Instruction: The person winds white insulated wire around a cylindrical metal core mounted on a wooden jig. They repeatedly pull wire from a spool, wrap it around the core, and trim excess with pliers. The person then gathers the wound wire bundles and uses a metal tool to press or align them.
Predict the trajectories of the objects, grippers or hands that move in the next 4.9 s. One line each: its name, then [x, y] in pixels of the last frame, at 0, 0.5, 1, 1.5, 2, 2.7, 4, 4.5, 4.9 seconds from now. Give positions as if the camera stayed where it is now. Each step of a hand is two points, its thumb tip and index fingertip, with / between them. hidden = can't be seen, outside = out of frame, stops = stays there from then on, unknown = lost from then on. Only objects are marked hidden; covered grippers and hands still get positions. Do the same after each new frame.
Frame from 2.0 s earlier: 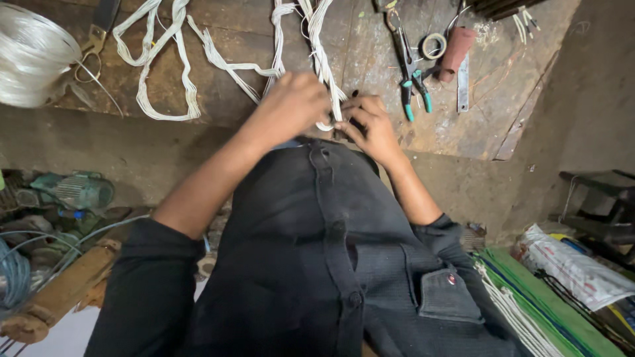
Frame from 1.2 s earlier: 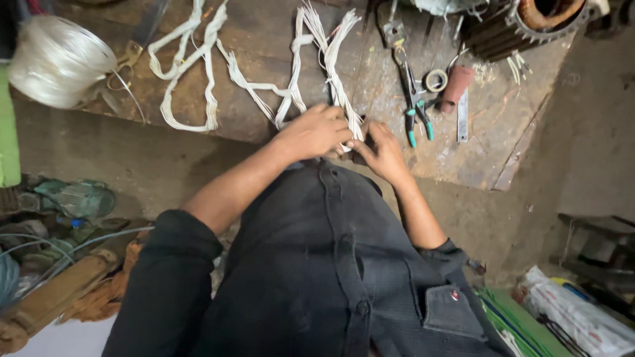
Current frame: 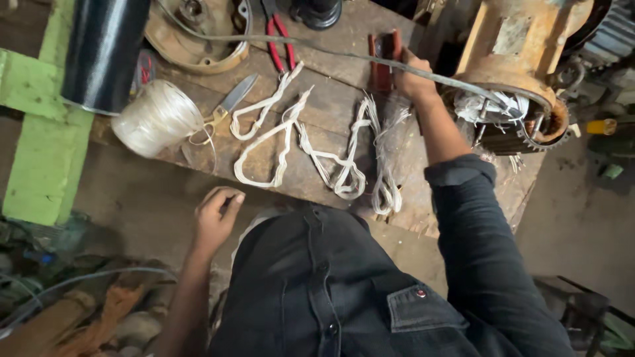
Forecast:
thick white wire bundle with two frayed ends: [382, 159] [382, 159] [382, 159] [382, 159] [383, 165] [391, 169] [399, 192] stops
metal micrometer: hidden [385, 41] [386, 72] [459, 201] [442, 210] [421, 195] [426, 213] stops
red hinged micrometer case: [384, 60] [397, 57] [397, 77] stops
left hand: [240, 196]/[239, 194] [206, 194]/[205, 191] [225, 191]/[223, 189] [365, 174]/[360, 162] [387, 166]/[383, 162] [398, 185]/[396, 185] [405, 212]/[402, 211] stops
right hand: [387, 53]/[397, 39] [371, 56]/[387, 27] [391, 88]/[384, 70] [455, 208]/[469, 195] [465, 211]/[461, 198] [452, 185]/[441, 171] [463, 211]/[455, 190] [460, 215]/[457, 193] [469, 213]/[453, 191]

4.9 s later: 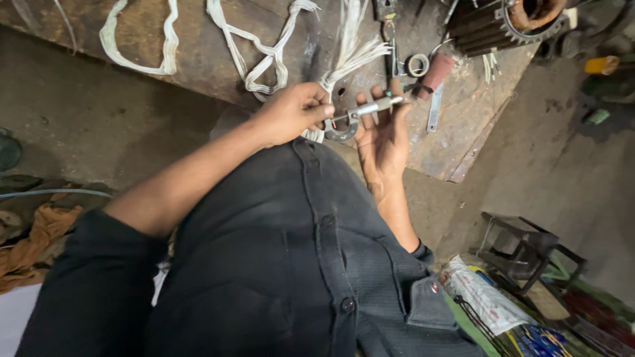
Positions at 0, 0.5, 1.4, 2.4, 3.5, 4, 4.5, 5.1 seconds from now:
thick white wire bundle with two frayed ends: [327, 83] [327, 86] [327, 86] [329, 83] [345, 51] stops
white wire loop bundle with twisted end: [142, 28] [142, 28] [142, 28] [142, 28] outside [168, 27] [164, 2] [163, 7]
metal micrometer: [357, 114] [354, 116] [354, 117] [356, 115] [382, 115] [279, 77] [249, 67] [238, 60]
left hand: [331, 111]/[328, 110] [329, 112]/[326, 112] [329, 112]/[327, 112] [329, 112]/[327, 111] outside [162, 10]/[159, 9] [168, 0]/outside [190, 36]/[183, 17]
right hand: [407, 109]/[394, 83] [410, 118]/[395, 88] [393, 115]/[394, 94] [399, 113]/[394, 88] [418, 103]/[413, 87] [307, 57]/[305, 45] [281, 49]/[284, 38] [273, 45]/[277, 35]

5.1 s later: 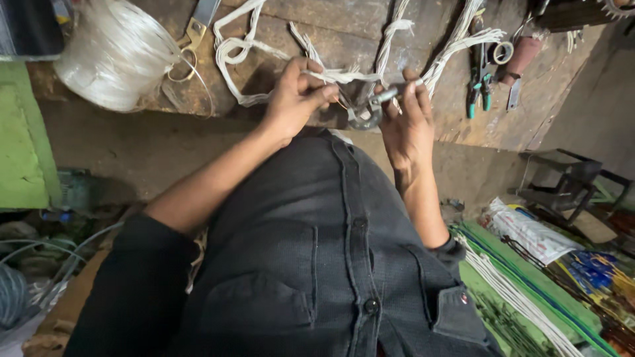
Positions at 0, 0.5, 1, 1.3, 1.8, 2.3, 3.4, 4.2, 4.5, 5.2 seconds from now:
metal micrometer: [374, 102] [358, 93] [357, 99] [357, 99] [357, 102] [357, 98] [378, 91] outside outside outside
left hand: [328, 89]/[318, 72] [334, 97]/[322, 82] [334, 103]/[324, 89] [334, 105]/[324, 92] [332, 107]/[323, 94] [340, 123]/[328, 98] [349, 104]/[347, 77] outside outside outside
right hand: [414, 88]/[407, 73] [394, 76]/[382, 56] [397, 80]/[384, 62] [417, 81]/[382, 66] [423, 86]/[383, 72] [391, 87]/[382, 71] [411, 78]/[408, 50] [470, 150]/[463, 142] [479, 154]/[471, 147] [487, 148]/[480, 140]

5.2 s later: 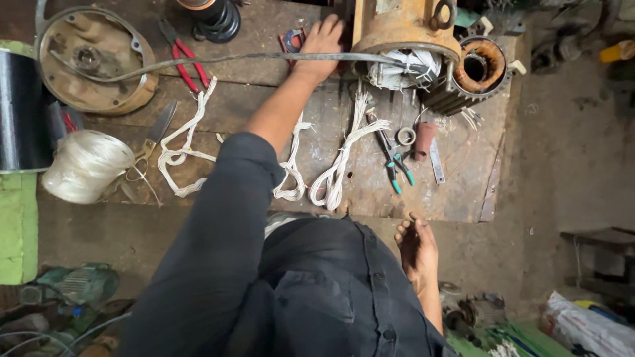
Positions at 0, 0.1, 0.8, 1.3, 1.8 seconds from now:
white wire loop bundle with twisted end: [196, 159] [196, 159] [227, 158] [210, 159] [230, 156]
red hinged micrometer case: [310, 48] [308, 45] [301, 57] stops
left hand: [346, 44]/[345, 30] [344, 52]/[344, 41] [223, 143]/[218, 132] [199, 184]/[178, 167] [217, 158]/[210, 148]
right hand: [419, 222]/[413, 215] [420, 223]/[413, 215] [387, 196]/[388, 192] [365, 178]/[372, 185] [363, 177]/[370, 189]

